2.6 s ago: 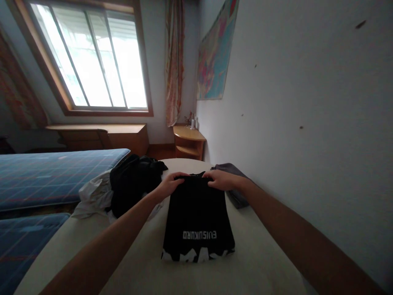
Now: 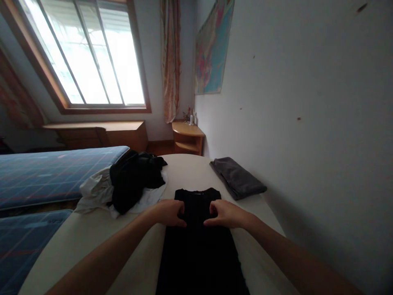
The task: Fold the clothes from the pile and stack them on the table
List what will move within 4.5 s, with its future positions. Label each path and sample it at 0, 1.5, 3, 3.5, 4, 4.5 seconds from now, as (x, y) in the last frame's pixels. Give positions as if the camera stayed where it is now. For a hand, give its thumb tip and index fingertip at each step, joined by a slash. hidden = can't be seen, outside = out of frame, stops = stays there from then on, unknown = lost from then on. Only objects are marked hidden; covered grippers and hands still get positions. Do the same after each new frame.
black T-shirt with white and yellow print: (200, 250) (200, 241) (201, 245) (202, 244) (198, 242) (201, 242)
left hand: (184, 225)/(182, 215) (188, 190)/(190, 190) (181, 196)/(180, 186) (179, 195)/(182, 187) (181, 195)/(183, 187) (185, 195)/(184, 185)
right hand: (206, 225)/(212, 216) (209, 190)/(206, 191) (212, 194)/(210, 186) outside (202, 289)/(187, 244) (199, 215)/(196, 198)

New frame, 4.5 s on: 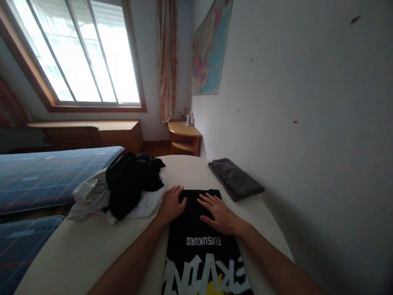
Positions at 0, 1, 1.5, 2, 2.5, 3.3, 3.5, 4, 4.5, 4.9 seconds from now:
black T-shirt with white and yellow print: (203, 246) (203, 246) (203, 244) (201, 229) (202, 244) (201, 246) stops
left hand: (185, 198)/(183, 188) (183, 196)/(183, 188) (181, 195)/(182, 193) (181, 186)/(183, 182) (167, 231)/(177, 227) (175, 276)/(178, 272) (190, 243)/(194, 238) (192, 233)/(191, 212) (179, 217)/(183, 209) (179, 218)/(183, 212)
right hand: (200, 219)/(196, 201) (211, 195)/(208, 187) (212, 196)/(212, 195) (218, 187)/(213, 183) (229, 233)/(224, 230) (228, 275)/(229, 272) (215, 248)/(213, 244) (197, 237)/(197, 215) (200, 224)/(197, 214) (196, 209)/(198, 213)

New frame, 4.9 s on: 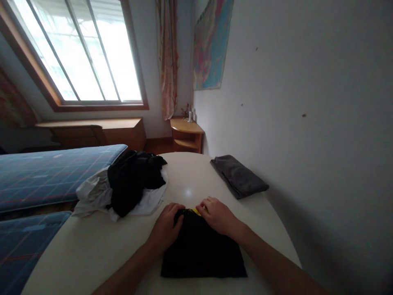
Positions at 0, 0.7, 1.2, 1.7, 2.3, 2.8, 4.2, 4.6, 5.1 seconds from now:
black T-shirt with white and yellow print: (201, 245) (206, 232) (208, 208) (209, 207) (216, 211) (217, 210) (238, 170) (238, 168) (239, 171)
left hand: (180, 216)/(185, 210) (180, 213)/(183, 199) (189, 226)/(199, 213) (191, 225)/(198, 207) (199, 212)/(194, 198) (198, 205)/(197, 199) (231, 179)/(222, 163) (221, 190)/(218, 176) (187, 207)/(190, 195)
right hand: (197, 207)/(200, 212) (203, 205)/(208, 206) (213, 188)/(217, 191) (212, 188)/(215, 189) (221, 196)/(223, 196) (222, 193)/(221, 193) (243, 161)/(242, 158) (224, 168)/(227, 162) (207, 178)/(209, 169)

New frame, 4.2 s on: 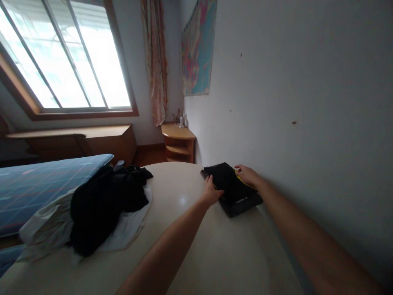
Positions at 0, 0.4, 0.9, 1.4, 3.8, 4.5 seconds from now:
black Nike T-shirt: (104, 177) (104, 177) (104, 177) (104, 177) (193, 211) (188, 230)
plain black garment: (101, 209) (101, 209) (101, 209) (101, 209) hidden (79, 213)
left hand: (223, 193)/(212, 174) (211, 207)/(208, 190) (171, 233)/(175, 216) (98, 204)/(94, 191) unknown
right hand: (235, 171)/(233, 167) (214, 179)/(218, 171) (195, 194)/(198, 183) (186, 220)/(187, 207) (200, 220)/(199, 201) (176, 258)/(188, 236)

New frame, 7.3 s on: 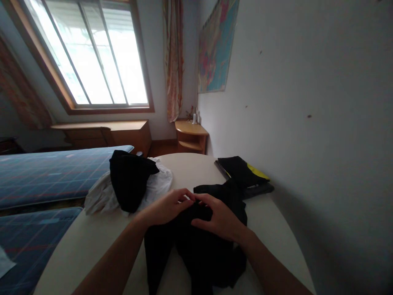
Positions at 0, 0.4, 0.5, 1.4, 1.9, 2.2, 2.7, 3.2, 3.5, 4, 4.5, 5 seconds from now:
black Nike T-shirt: (200, 238) (202, 237) (200, 238) (194, 235) (200, 217) (200, 193) (194, 202) (204, 215) (202, 217) (204, 220) (205, 203) (204, 207)
left hand: (193, 200)/(194, 203) (189, 204)/(193, 187) (190, 212)/(198, 195) (184, 182)/(184, 179) (164, 169)/(162, 168) (154, 165)/(155, 162) (165, 196)/(164, 176) (166, 183)/(160, 166) (167, 199)/(165, 177) (171, 202)/(181, 184) (154, 174)/(150, 163) (169, 195)/(171, 191)
right hand: (193, 222)/(192, 198) (201, 221)/(198, 216) (206, 220)/(198, 214) (195, 225)/(184, 206) (226, 183)/(223, 183) (239, 176)/(236, 176) (200, 220)/(194, 196) (210, 206)/(214, 216) (204, 212)/(203, 204) (199, 208)/(198, 197) (241, 180)/(237, 175) (214, 196)/(209, 194)

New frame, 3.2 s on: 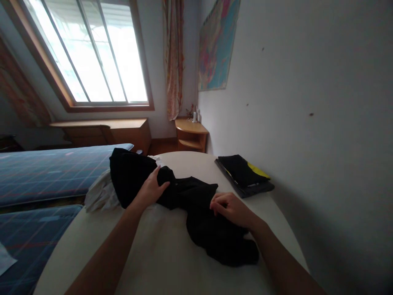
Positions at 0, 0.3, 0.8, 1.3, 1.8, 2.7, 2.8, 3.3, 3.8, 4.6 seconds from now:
black Nike T-shirt: (204, 213) (202, 215) (204, 218) (205, 201) (204, 205) (201, 195) (201, 195) (199, 191) (198, 195) (197, 197)
left hand: (166, 181)/(160, 165) (167, 197)/(165, 175) (171, 200)/(181, 183) (154, 172)/(150, 161) (169, 193)/(171, 189) (172, 188)/(169, 179) (174, 192)/(173, 179) (167, 177)/(147, 159) (167, 184)/(158, 162) (161, 180)/(154, 171)
right hand: (210, 204)/(214, 214) (204, 210)/(203, 203) (199, 206)/(198, 195) (241, 178)/(237, 174) (214, 194)/(209, 192) (222, 189)/(216, 182) (218, 191)/(213, 186) (246, 177)/(243, 172) (223, 193)/(223, 184) (224, 190)/(229, 172)

